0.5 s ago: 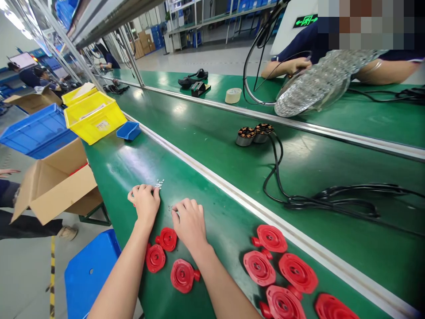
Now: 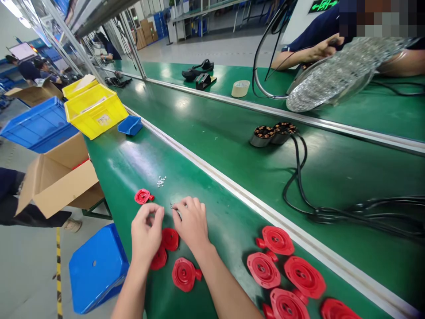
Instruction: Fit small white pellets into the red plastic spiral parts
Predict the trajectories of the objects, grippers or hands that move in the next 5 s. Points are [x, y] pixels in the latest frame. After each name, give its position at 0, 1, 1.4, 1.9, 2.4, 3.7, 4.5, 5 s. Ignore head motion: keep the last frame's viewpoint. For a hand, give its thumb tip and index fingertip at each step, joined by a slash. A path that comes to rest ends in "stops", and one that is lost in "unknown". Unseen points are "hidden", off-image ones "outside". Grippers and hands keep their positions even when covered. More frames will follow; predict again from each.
red plastic spiral part: [170, 239] [170, 239] [170, 239] [170, 239] [170, 239] [155, 223] [157, 218] [153, 218]
left hand: [164, 206]/[163, 211] [168, 213]/[164, 216] [167, 209]/[166, 213] [163, 213]/[165, 216] [162, 213]/[163, 219] [163, 219]/[159, 218] [156, 221]/[151, 210] [154, 218]/[152, 212]
right hand: [176, 210]/[175, 210] [170, 213]/[165, 215] [169, 212]/[164, 212] [167, 213]/[164, 214] [166, 215]/[159, 213] [167, 215]/[164, 217] [164, 217]/[158, 219] [167, 213]/[161, 210]

